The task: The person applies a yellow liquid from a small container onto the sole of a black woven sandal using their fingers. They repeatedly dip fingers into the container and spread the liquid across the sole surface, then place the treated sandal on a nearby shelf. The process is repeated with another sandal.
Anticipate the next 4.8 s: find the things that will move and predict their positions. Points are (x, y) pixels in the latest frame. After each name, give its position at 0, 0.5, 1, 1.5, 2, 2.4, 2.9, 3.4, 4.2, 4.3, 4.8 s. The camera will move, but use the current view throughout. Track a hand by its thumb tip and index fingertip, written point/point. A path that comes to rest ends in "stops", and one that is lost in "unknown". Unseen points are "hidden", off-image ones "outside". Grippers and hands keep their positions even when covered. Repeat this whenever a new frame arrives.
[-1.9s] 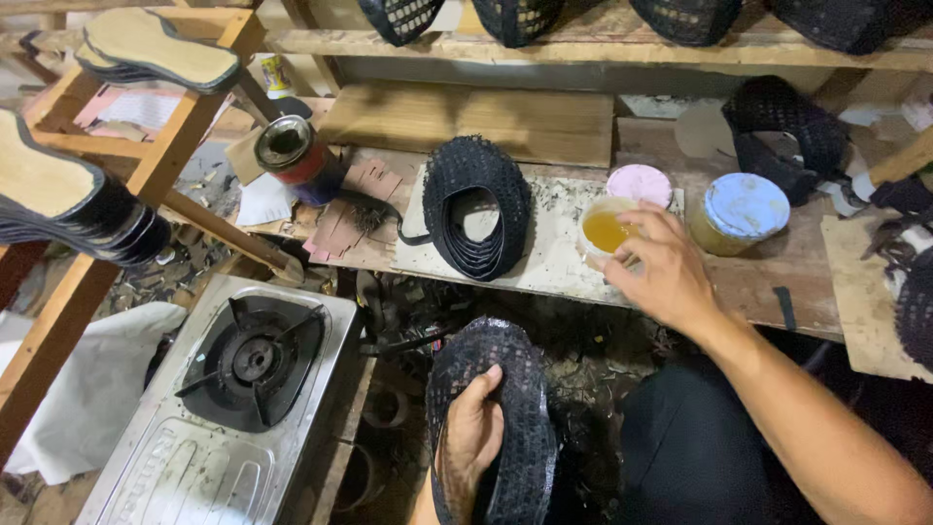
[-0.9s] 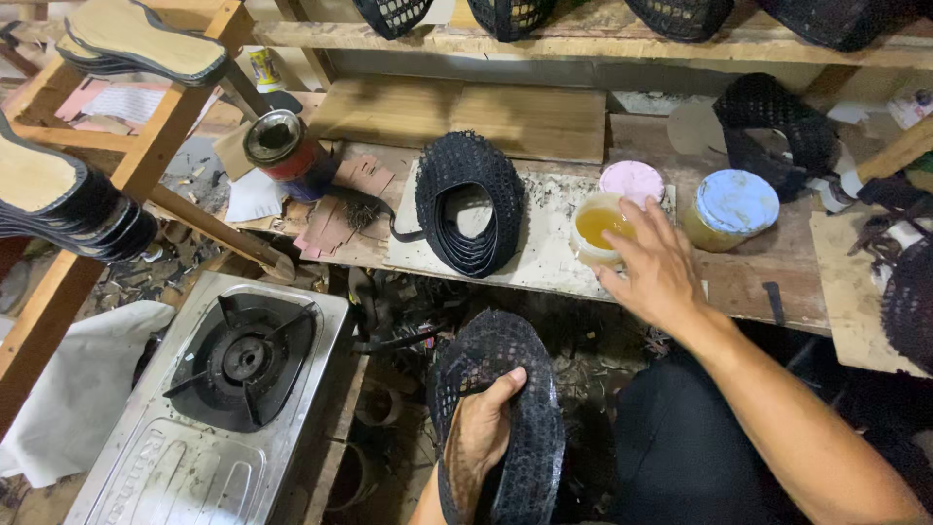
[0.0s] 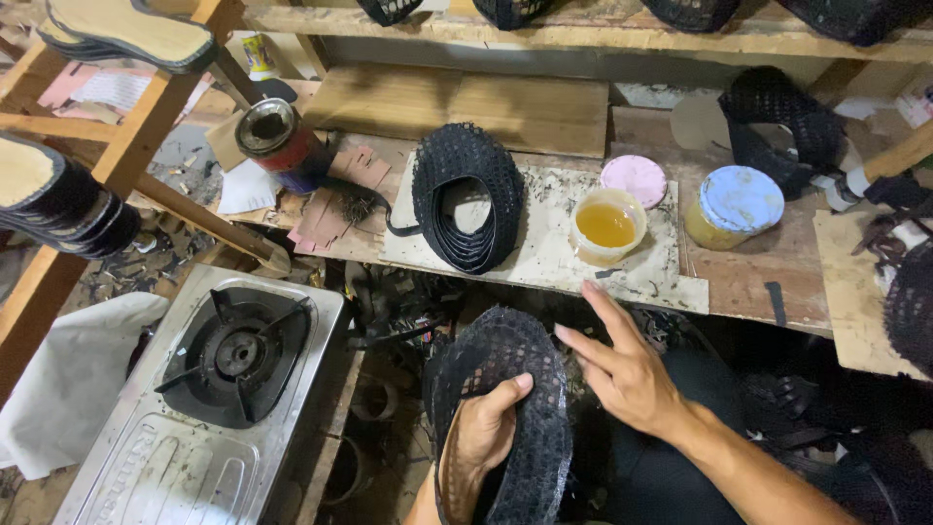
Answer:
black woven sandal upper: (507, 411) (499, 408) (500, 404) (471, 390) (508, 336) (669, 139) (677, 131) stops
black woven sandal upper: (466, 187) (466, 187) (466, 187) (466, 187) (466, 187) (466, 187) (466, 187) (463, 208) (468, 387) (456, 394) (479, 405)
left hand: (522, 381)/(529, 350) (512, 368)/(519, 346) (512, 369)/(514, 337) (455, 331)/(480, 330) (473, 335)/(459, 307) (471, 372)/(466, 347) (484, 352)/(475, 324) (467, 290)/(469, 297) (461, 343)/(483, 343) (451, 335)/(475, 336) (486, 363)/(505, 361)
right hand: (583, 363)/(558, 333) (589, 382)/(556, 366) (586, 329)/(564, 301) (549, 463)/(561, 369) (580, 388)/(612, 319) (686, 178)/(759, 124) (641, 245)/(674, 195) (626, 361)/(630, 327) (548, 413)/(532, 347) (550, 382)/(540, 326) (590, 252)/(607, 248)

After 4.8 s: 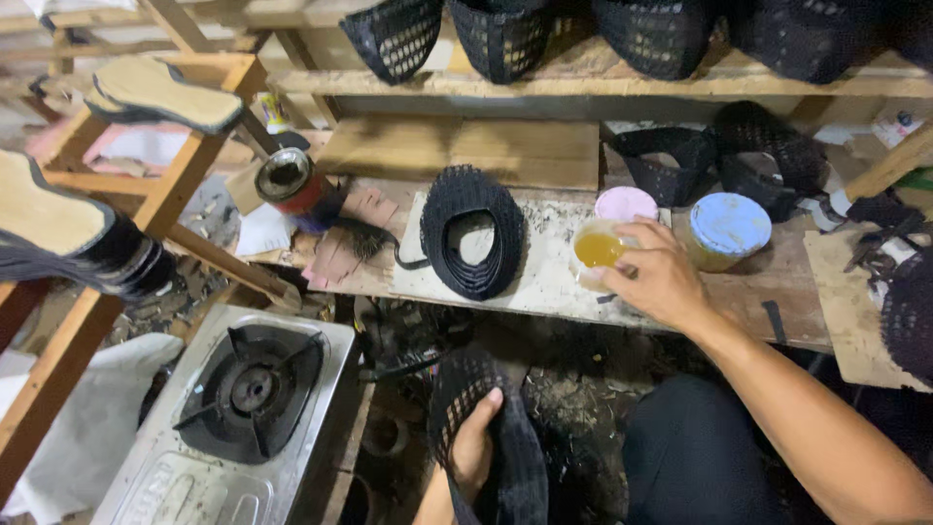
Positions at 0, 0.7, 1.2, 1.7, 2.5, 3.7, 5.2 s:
black woven sandal upper: (490, 435) (516, 431) (509, 422) (497, 420) (511, 430) (509, 424) (504, 416)
left hand: (495, 393)/(514, 390) (537, 396)/(549, 376) (507, 367)/(517, 359) (505, 386)/(511, 375) (545, 412)/(560, 388) (519, 389)/(531, 384) (522, 395)/(530, 401)
right hand: (591, 278)/(607, 275) (591, 394)/(557, 375) (580, 401)/(560, 372) (584, 285)/(595, 259) (596, 388)/(567, 376) (598, 324)/(600, 312) (598, 292)/(610, 269)

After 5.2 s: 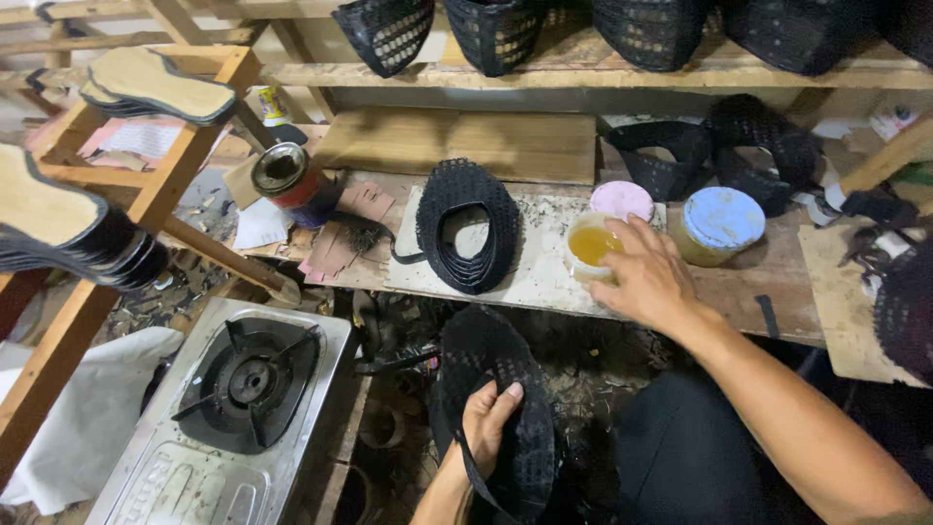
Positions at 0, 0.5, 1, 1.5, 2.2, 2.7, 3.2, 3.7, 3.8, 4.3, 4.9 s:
black woven sandal upper: (499, 408) (498, 401) (491, 390) (464, 412) (489, 385) (498, 388) (522, 390) (515, 424) (521, 418) (527, 402) (533, 399)
left hand: (518, 388)/(526, 394) (529, 385)/(546, 376) (519, 372)/(532, 367) (517, 384)/(520, 400) (526, 383)/(538, 384) (532, 383)/(546, 385) (523, 388)/(527, 379) (503, 399)/(514, 407) (510, 396)/(520, 402) (530, 381)/(542, 385) (520, 374)/(537, 366)
right hand: (593, 286)/(605, 263) (575, 416)/(548, 386) (586, 412)/(555, 399) (569, 329)/(567, 294) (583, 404)/(562, 375) (600, 409)/(563, 396) (561, 382)/(553, 324) (588, 278)/(599, 257) (593, 301)/(602, 299) (594, 419)/(558, 404) (587, 412)/(558, 412)

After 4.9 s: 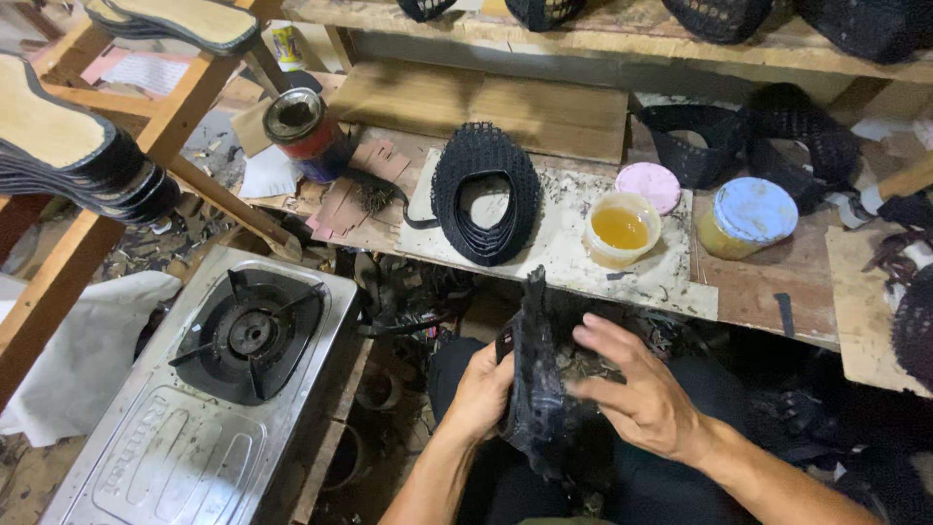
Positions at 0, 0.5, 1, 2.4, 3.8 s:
black woven sandal upper: (535, 376) (458, 352) (505, 367) (527, 385) (505, 400)
left hand: (524, 351)/(541, 345) (499, 355)/(506, 347) (513, 358)/(522, 353) (519, 324)/(533, 316) (519, 322)/(538, 317)
right hand: (590, 394)/(563, 391) (616, 277)/(619, 250) (579, 392)/(541, 363) (583, 360)/(560, 332) (576, 358)/(550, 327)

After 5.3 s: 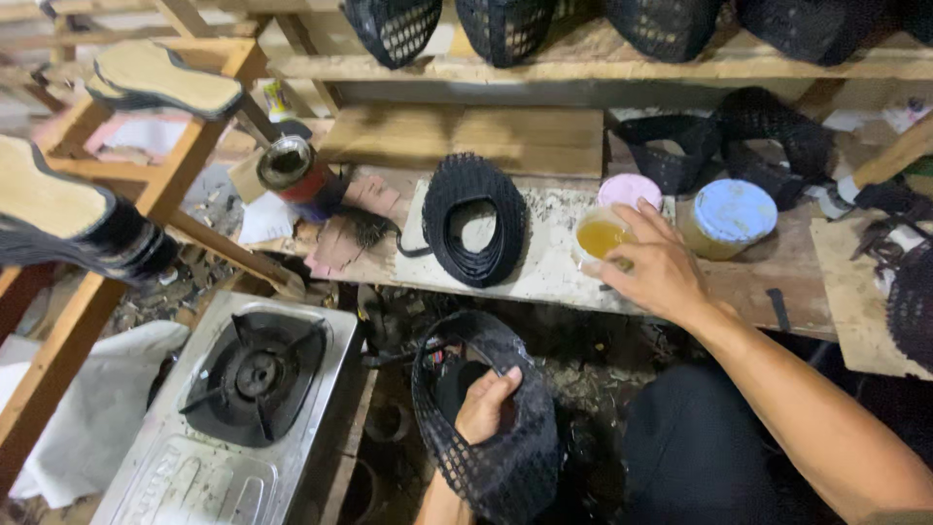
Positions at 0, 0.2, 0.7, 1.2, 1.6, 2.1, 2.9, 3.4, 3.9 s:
black woven sandal upper: (487, 417) (497, 415) (496, 424) (499, 414) (497, 422) (505, 421) (484, 413) (501, 445) (495, 442)
left hand: (516, 371)/(529, 372) (523, 372)/(539, 371) (532, 375)/(552, 370) (521, 366)/(539, 366) (530, 377)/(525, 396) (540, 375)/(563, 371) (507, 355)/(527, 347) (535, 408)/(541, 429) (537, 415)/(563, 408)
right hand: (590, 276)/(601, 259) (596, 354)/(588, 338) (602, 403)/(568, 389) (575, 396)/(558, 348) (585, 278)/(594, 243) (595, 413)/(564, 382) (596, 419)/(572, 407) (592, 296)/(597, 262) (606, 412)/(567, 391)

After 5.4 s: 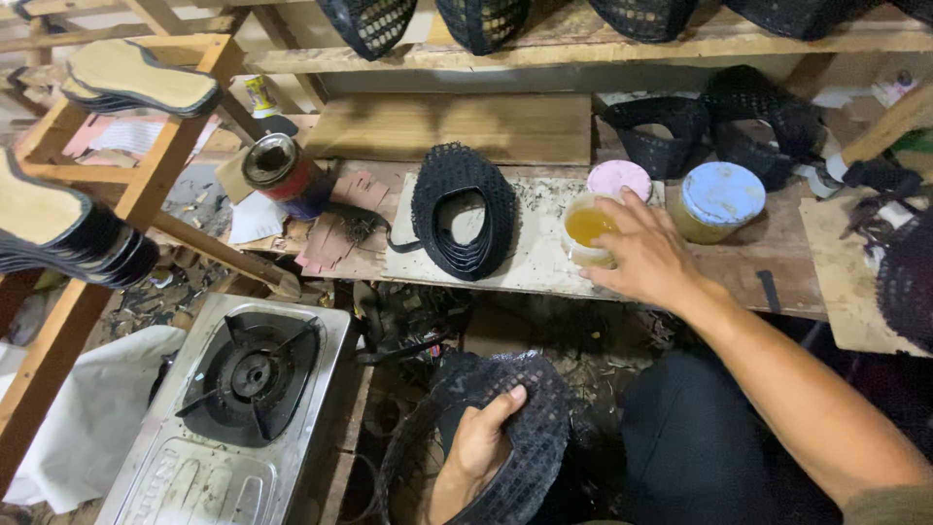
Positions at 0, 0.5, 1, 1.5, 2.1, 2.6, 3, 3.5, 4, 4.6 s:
black woven sandal upper: (484, 442) (480, 446) (474, 448) (465, 444) (471, 443) (471, 442) (476, 444) (468, 441) (478, 410) (518, 278)
left hand: (517, 394)/(530, 379) (527, 407)/(542, 388) (519, 407)/(531, 391) (504, 394)/(519, 387) (519, 400)/(532, 383) (513, 389)/(528, 383) (524, 403)/(535, 379) (510, 393)/(524, 379) (442, 343)/(488, 350) (476, 363)/(458, 328)
right hand: (587, 270)/(594, 246) (590, 384)/(553, 361) (591, 325)/(572, 302) (588, 279)/(599, 268) (597, 394)/(561, 378) (600, 401)/(569, 381) (597, 392)/(559, 368) (588, 389)/(565, 362) (564, 492)/(575, 392) (583, 359)/(624, 295)

